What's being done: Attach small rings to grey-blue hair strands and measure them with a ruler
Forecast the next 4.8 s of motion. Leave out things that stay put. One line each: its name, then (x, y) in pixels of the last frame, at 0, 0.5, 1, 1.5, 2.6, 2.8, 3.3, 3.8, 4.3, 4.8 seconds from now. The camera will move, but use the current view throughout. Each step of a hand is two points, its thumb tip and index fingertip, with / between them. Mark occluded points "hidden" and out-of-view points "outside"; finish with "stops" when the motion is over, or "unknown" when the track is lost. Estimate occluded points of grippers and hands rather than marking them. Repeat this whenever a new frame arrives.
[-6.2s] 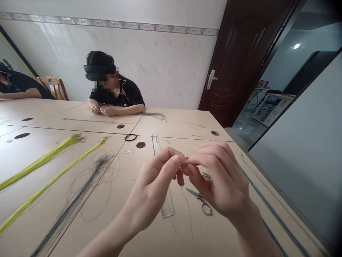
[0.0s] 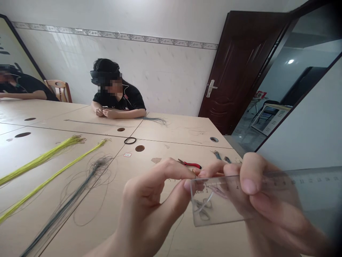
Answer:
clear plastic ruler: (273, 193) (275, 195) (275, 196) (252, 147) (167, 183) stops
grey-blue strand with small ring: (187, 196) (189, 198) (188, 199) (152, 196) (161, 189) (187, 179) (191, 179) (195, 177) (197, 185) (200, 179)
left hand: (192, 175)/(202, 192) (194, 176)/(204, 193) (197, 176)/(206, 196) (140, 151)/(151, 163) (166, 160)/(172, 173) (178, 176)/(184, 188) (189, 172)/(190, 188) (183, 177)/(190, 187) (187, 179)/(191, 195) (187, 179)/(196, 187)
right hand: (251, 187)/(252, 197) (254, 189)/(259, 199) (255, 189)/(260, 199) (215, 150)/(202, 160) (181, 160)/(179, 163) (206, 166)/(191, 169) (202, 178)/(197, 180) (200, 175)/(197, 185) (200, 186)/(199, 191) (203, 172)/(201, 187)

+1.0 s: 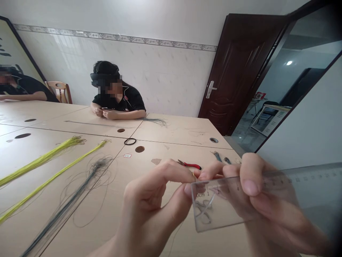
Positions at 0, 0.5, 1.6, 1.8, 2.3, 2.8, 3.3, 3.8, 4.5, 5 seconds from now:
clear plastic ruler: (274, 194) (251, 147) (168, 183) stops
grey-blue strand with small ring: (188, 198) (152, 195) (161, 189) (187, 179) (191, 179) (194, 177) (197, 185) (200, 178) stops
left hand: (196, 175)/(206, 195) (141, 151)/(152, 162) (166, 159)/(172, 172) (178, 176)/(184, 188) (189, 172)/(190, 188) (183, 176)/(190, 186) (187, 179)/(191, 194) (187, 179)/(196, 187) (187, 182)/(196, 194) (187, 181)/(194, 193)
right hand: (253, 188)/(259, 197) (215, 150)/(202, 160) (181, 160)/(179, 164) (205, 166)/(191, 168) (201, 177)/(197, 180) (200, 175)/(197, 185) (199, 185)/(199, 190) (203, 172)/(201, 186) (199, 179)/(201, 192) (200, 180)/(202, 193)

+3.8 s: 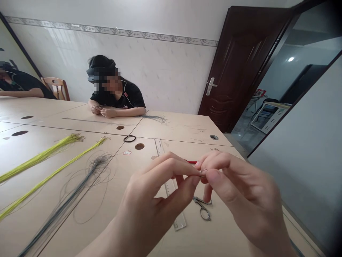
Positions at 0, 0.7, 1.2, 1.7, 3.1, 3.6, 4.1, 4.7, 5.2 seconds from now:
grey-blue strand with small ring: (202, 175) (202, 178) (202, 178) (199, 173) outside outside outside outside outside
left hand: (189, 175)/(198, 184) (189, 179)/(199, 191) (189, 178)/(197, 190) (189, 174)/(194, 186) outside outside outside outside outside
right hand: (205, 168)/(203, 183) (202, 176)/(204, 189) (203, 177)/(205, 190) (201, 172)/(201, 183) (246, 251)/(238, 246) outside/(218, 256) outside outside outside

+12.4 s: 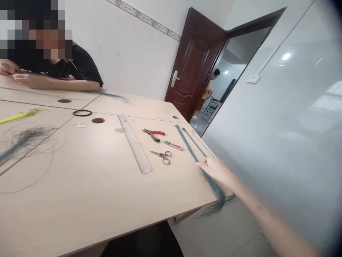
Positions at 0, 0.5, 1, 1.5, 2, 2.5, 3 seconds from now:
right hand: (199, 166)/(205, 169) (205, 177)/(209, 178) (160, 176)/(156, 174) (107, 138)/(110, 140) (40, 131)/(46, 129) (23, 134)/(29, 132) (11, 142)/(21, 139)

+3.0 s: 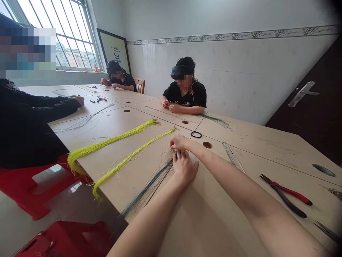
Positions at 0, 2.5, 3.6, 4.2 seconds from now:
left hand: (197, 162)/(188, 152) (192, 155)/(186, 147) outside (314, 223)/(311, 229)

